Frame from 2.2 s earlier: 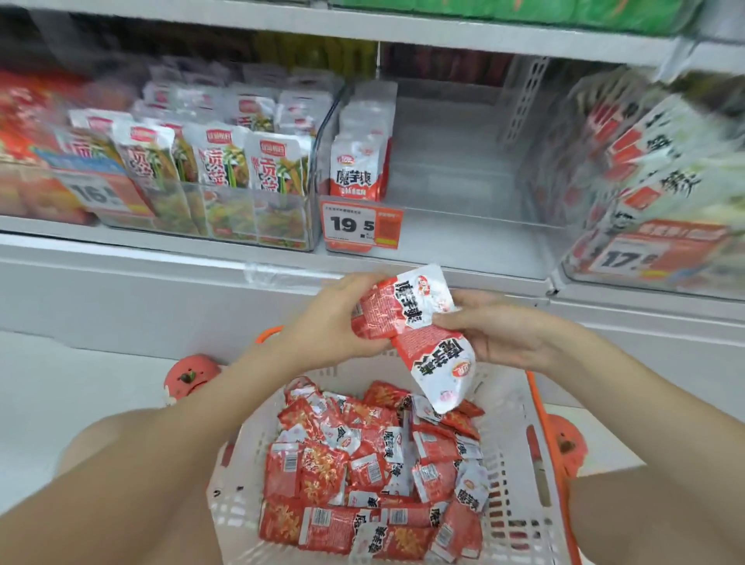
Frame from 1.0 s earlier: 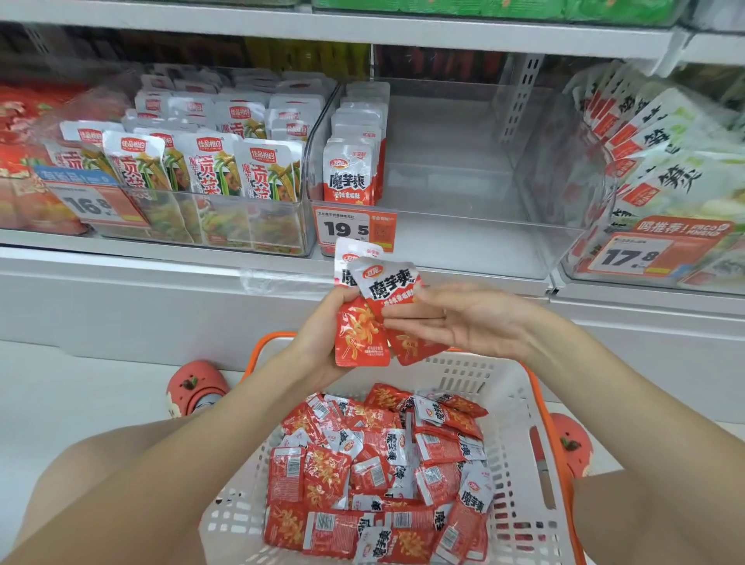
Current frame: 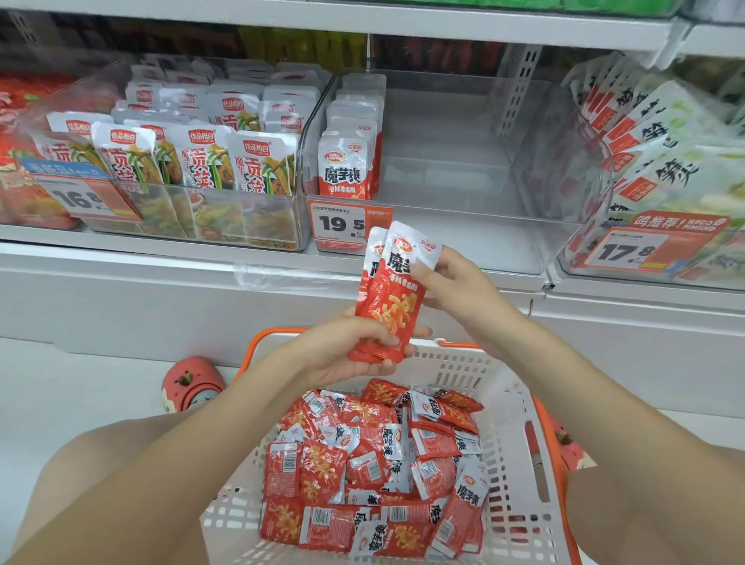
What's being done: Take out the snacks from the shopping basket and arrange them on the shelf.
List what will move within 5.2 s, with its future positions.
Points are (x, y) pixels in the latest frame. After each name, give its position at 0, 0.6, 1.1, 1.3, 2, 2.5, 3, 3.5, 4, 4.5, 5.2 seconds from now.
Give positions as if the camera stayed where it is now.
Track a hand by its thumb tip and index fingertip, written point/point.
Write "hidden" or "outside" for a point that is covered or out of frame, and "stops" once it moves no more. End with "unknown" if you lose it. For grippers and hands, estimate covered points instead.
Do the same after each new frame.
stack of red and white snack packets: (393, 291) (399, 291) (397, 238) (398, 109) (350, 180) (346, 178) stops
stack of red and white snack packets: hidden hidden hidden hidden hidden hidden hidden hidden (348, 415) (362, 403) (363, 344)
left hand: (403, 341)/(416, 319) (411, 336)/(405, 316) (399, 296)/(392, 280) (346, 267)/(348, 244) (329, 267)/(346, 243) (331, 266)/(345, 242) (343, 402)/(360, 389) (318, 448)/(329, 413) (323, 435)/(330, 406) (324, 417)/(327, 399) (344, 337)/(360, 336)
right hand: (406, 262)/(403, 255) (401, 267)/(422, 257) (395, 235)/(397, 220) (390, 107)/(398, 88) (342, 178)/(360, 178) (341, 158)/(374, 168) (390, 383)/(387, 376) (368, 448)/(371, 397) (363, 441)/(374, 414) (387, 404)/(387, 397) (392, 349)/(393, 339)

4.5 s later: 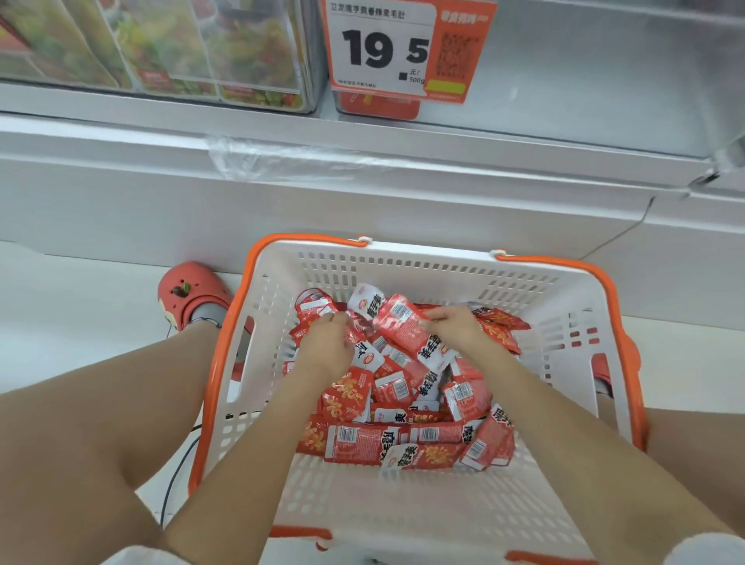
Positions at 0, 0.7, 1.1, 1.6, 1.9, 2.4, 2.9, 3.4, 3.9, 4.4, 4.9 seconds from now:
stack of red and white snack packets: (390, 323) (402, 261) (456, 248) (447, 235) (489, 266) (503, 296) (502, 298) (507, 293) (511, 224) outside outside
left hand: (346, 339)/(348, 317) (377, 254)/(399, 251) (451, 252)/(460, 223) (495, 302)/(479, 241) (501, 343)/(521, 280) (549, 384)/(545, 339) (524, 396)/(550, 355) (557, 377)/(576, 352) (549, 306)/(545, 277) (438, 23)/outside (397, 4)/outside
right hand: (419, 324)/(418, 315) (446, 272)/(445, 257) (540, 225)/(553, 215) (547, 239)/(525, 143) (462, 259)/(547, 169) (479, 220)/(535, 207) (495, 181)/(525, 224) (537, 173)/(507, 194) (515, 221)/(506, 202) outside outside

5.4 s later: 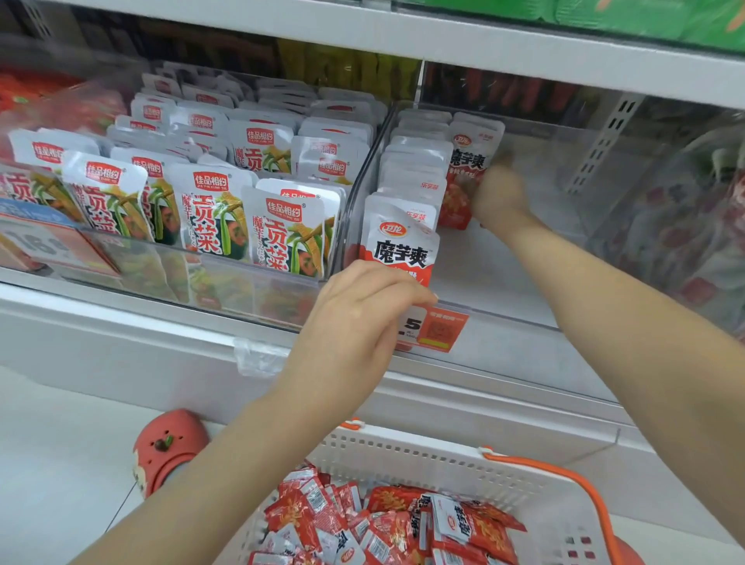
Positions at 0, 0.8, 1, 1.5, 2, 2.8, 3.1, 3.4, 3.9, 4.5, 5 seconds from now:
stack of red and white snack packets: hidden hidden hidden outside (437, 552) (483, 494) (463, 500) (425, 493) outside (428, 452) (433, 464)
left hand: (391, 306)/(424, 295) (352, 544)/(367, 533) outside/(344, 550) outside/(350, 557) (394, 530)/outside (472, 521)/(493, 485) (436, 557)/(437, 485) (419, 543)/(423, 493) (386, 534)/(449, 503) (434, 471)/(438, 445) (457, 509)/(449, 469)
right hand: (459, 178)/(487, 171) outside outside outside (448, 541)/(441, 519) (509, 488)/(494, 466) (515, 495)/(510, 482) (468, 512)/(489, 459) outside/(429, 547) (453, 518)/(445, 458) (458, 497)/(475, 451)

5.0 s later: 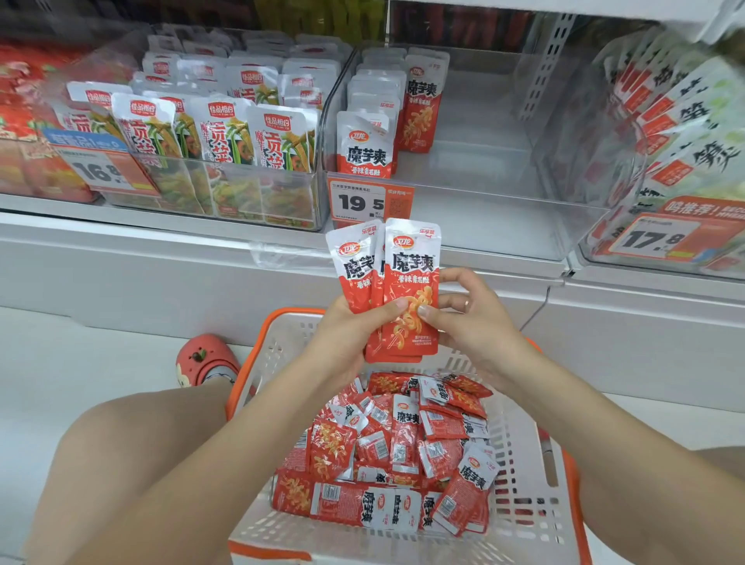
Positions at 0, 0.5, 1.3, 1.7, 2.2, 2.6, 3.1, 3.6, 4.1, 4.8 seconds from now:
stack of red and white snack packets: (396, 289) (394, 293) (422, 299) (455, 212) (440, 111) (432, 108) (426, 106) stops
left hand: (409, 304)/(405, 286) (417, 349)/(423, 323) (437, 362)/(441, 338) (408, 302)/(411, 275) (380, 204)/(391, 189) (373, 208)/(388, 188) (371, 207)/(387, 192) (375, 249)/(391, 236) (356, 431)/(366, 410) (305, 445)/(316, 409)
right hand: (412, 304)/(423, 278) (421, 285)/(430, 254) (410, 283)/(432, 249) (447, 228)/(452, 203) (432, 108)/(439, 96) (432, 114)/(451, 102) (406, 134)/(434, 115) (439, 85)/(449, 74) (442, 449)/(423, 425) (327, 456)/(341, 442)

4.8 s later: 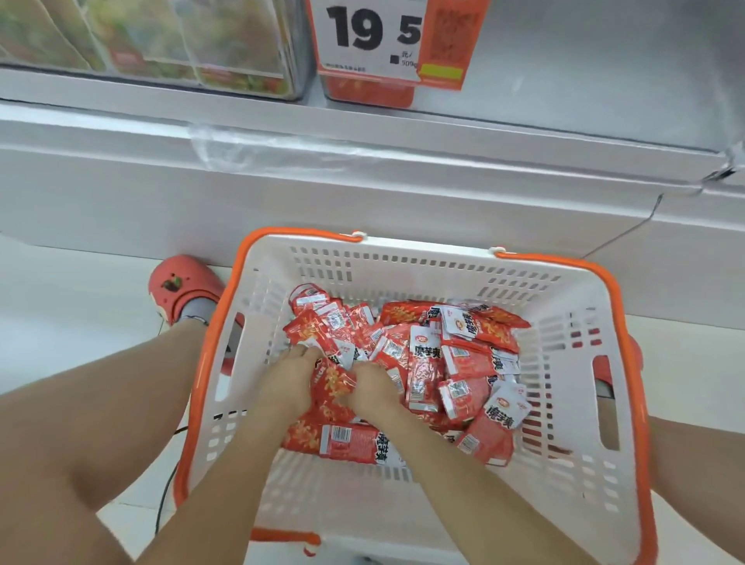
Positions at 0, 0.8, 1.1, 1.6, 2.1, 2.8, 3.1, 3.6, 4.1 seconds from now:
stack of red and white snack packets: (331, 384) (382, 292) (407, 237) (449, 223) (469, 172) outside outside outside outside
left hand: (308, 387)/(319, 346) (388, 303)/(380, 283) (440, 295)/(438, 271) (484, 323)/(506, 260) (540, 227)/(541, 199) (341, 93)/(335, 20) (324, 100)/(324, 30) (309, 105)/(318, 44) (341, 345)/(353, 321)
right hand: (334, 398)/(349, 380) (421, 313)/(399, 322) (422, 301)/(407, 328) (492, 162)/(495, 149) (466, 163)/(479, 111) outside outside outside (458, 336)/(469, 328)

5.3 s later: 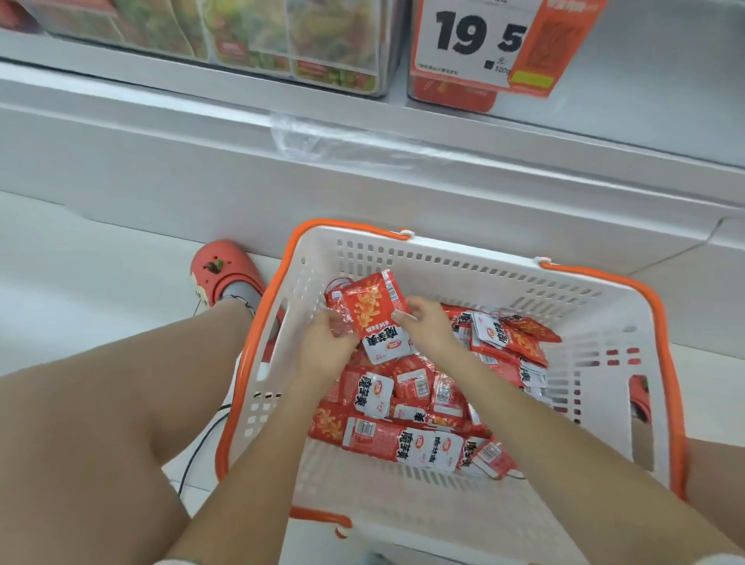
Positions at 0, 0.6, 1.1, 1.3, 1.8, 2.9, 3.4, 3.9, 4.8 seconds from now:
stack of red and white snack packets: (375, 317) (498, 281) (511, 292) (517, 285) (523, 247) (553, 247) (413, 277) (404, 260) (523, 244)
single red and white snack packet: hidden (552, 224) (597, 167) (603, 156) (538, 290) (555, 379) (452, 319) (462, 276) (543, 239)
left hand: (357, 332)/(345, 316) (511, 268)/(512, 266) (516, 298)/(531, 272) (531, 262)/(540, 252) (473, 181)/(478, 216) (586, 309)/(593, 230) (436, 291)/(433, 287) (425, 261)/(433, 271) (542, 342)/(554, 296)
right hand: (391, 311)/(388, 310) (532, 257)/(521, 247) (574, 216)/(565, 198) (581, 196)/(573, 191) (634, 188)/(609, 199) (636, 134)/(639, 135) (480, 325)/(476, 309) (479, 304)/(482, 294) (568, 187)/(539, 176)

